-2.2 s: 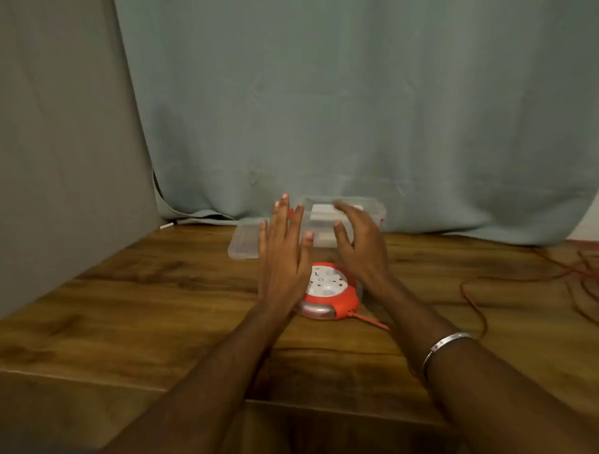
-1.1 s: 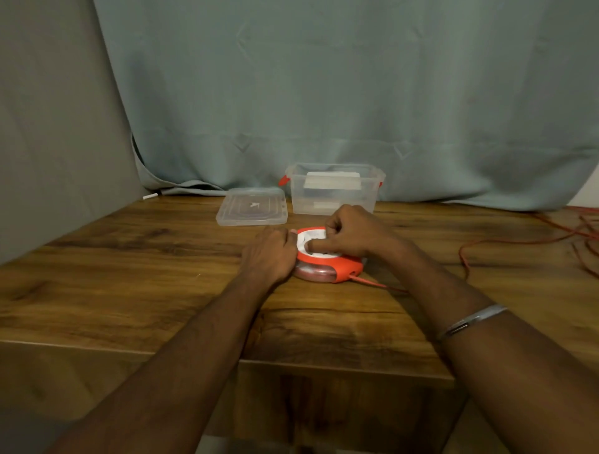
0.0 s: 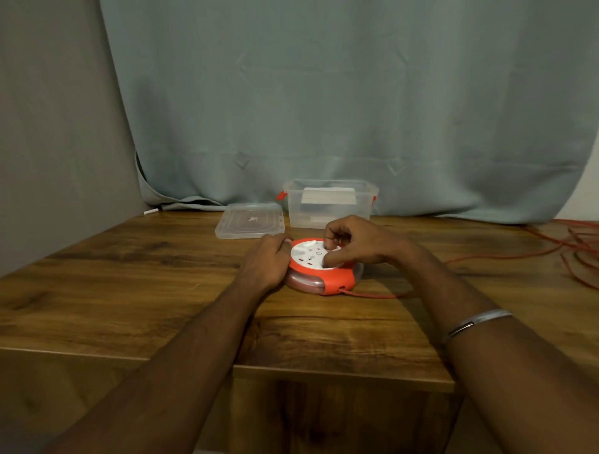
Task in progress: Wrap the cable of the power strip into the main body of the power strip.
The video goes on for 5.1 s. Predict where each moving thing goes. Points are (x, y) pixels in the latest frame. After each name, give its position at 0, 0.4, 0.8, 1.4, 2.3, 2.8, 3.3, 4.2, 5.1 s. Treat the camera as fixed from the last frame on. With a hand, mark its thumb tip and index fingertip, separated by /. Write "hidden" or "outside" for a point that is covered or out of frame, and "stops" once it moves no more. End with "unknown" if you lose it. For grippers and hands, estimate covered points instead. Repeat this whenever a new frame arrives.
left hand: (289, 238)/(291, 235) (281, 237)/(283, 228) (285, 226)/(283, 223) (282, 230)/(285, 224) (285, 230)/(291, 230) (283, 232)/(292, 233) stops
right hand: (321, 260)/(330, 251) (320, 264)/(322, 254) (311, 252)/(332, 248) (331, 252)/(315, 236) (325, 259)/(331, 250) (313, 250)/(322, 248) (336, 259)/(322, 237) (329, 252)/(319, 244) (321, 263)/(332, 249)

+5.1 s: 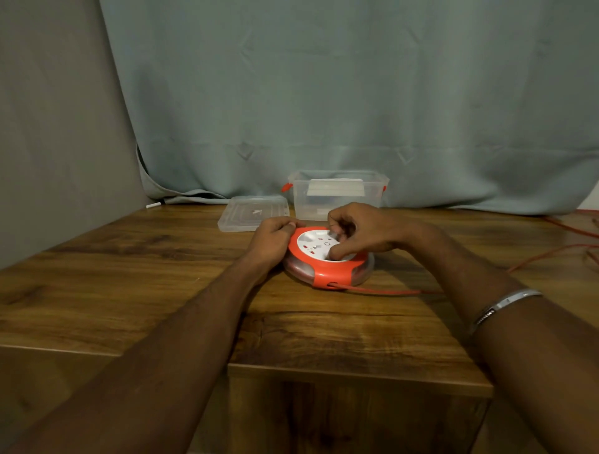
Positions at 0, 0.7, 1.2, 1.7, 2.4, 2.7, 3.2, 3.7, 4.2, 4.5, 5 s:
right hand: (329, 256)/(342, 240) (349, 250)/(323, 224) (342, 254)/(329, 223) (318, 253)/(336, 245) (354, 251)/(323, 226) (345, 253)/(323, 222) (327, 257)/(339, 248) (330, 240)/(313, 213) (351, 250)/(317, 213) (339, 249)/(317, 206) (334, 257)/(325, 224)

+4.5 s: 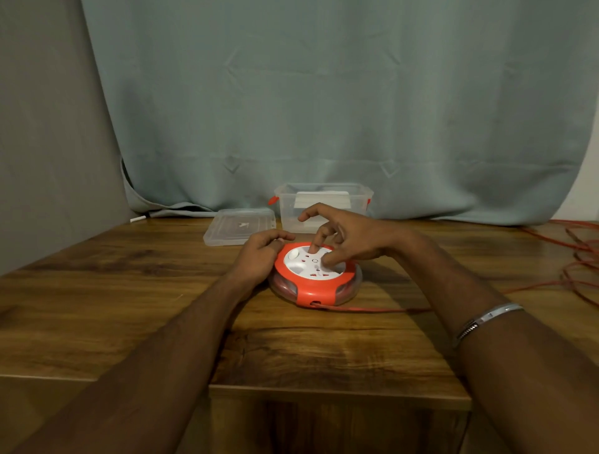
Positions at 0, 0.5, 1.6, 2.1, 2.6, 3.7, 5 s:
right hand: (323, 263)/(301, 220) (318, 271)/(310, 238) (332, 270)/(316, 233) (314, 272)/(326, 260) (325, 259)/(313, 234) (311, 270)/(328, 264) (315, 271)/(317, 257)

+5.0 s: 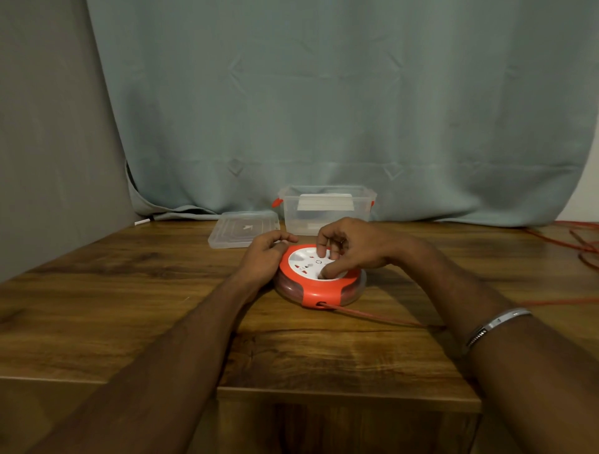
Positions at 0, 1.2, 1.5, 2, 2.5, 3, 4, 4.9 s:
right hand: (321, 273)/(322, 259) (333, 275)/(306, 226) (322, 277)/(314, 253) (337, 262)/(313, 238) (339, 272)/(310, 228) (322, 276)/(318, 253) (348, 269)/(325, 243) (312, 274)/(335, 263)

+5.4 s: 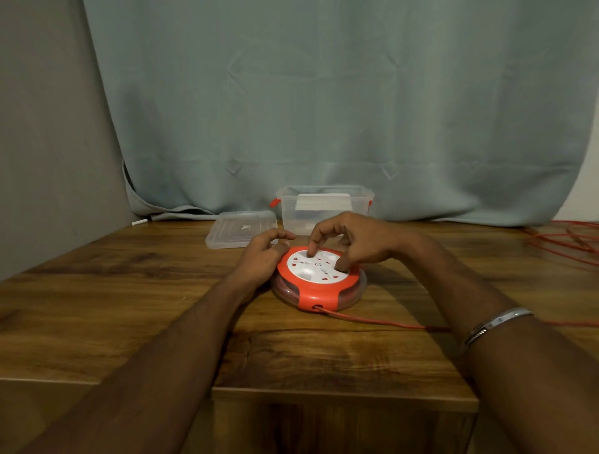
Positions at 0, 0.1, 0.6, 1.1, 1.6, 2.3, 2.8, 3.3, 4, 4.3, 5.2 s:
right hand: (341, 267)/(313, 255) (342, 268)/(311, 253) (332, 274)/(322, 248) (308, 274)/(338, 269) (342, 270)/(315, 250) (317, 277)/(331, 258) (341, 265)/(316, 246) (334, 274)/(307, 230) (304, 270)/(314, 252) (335, 265)/(309, 238) (321, 278)/(320, 247)

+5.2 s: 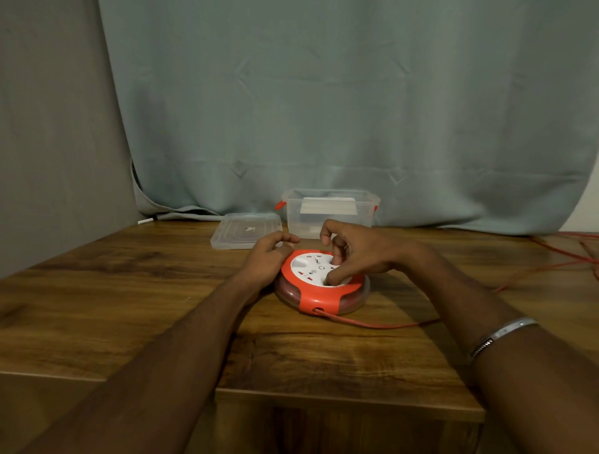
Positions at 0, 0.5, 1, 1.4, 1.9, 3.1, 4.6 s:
right hand: (325, 281)/(325, 250) (322, 267)/(318, 247) (343, 276)/(313, 224) (325, 280)/(316, 244) (312, 267)/(321, 263) (316, 277)/(332, 265) (344, 277)/(313, 227)

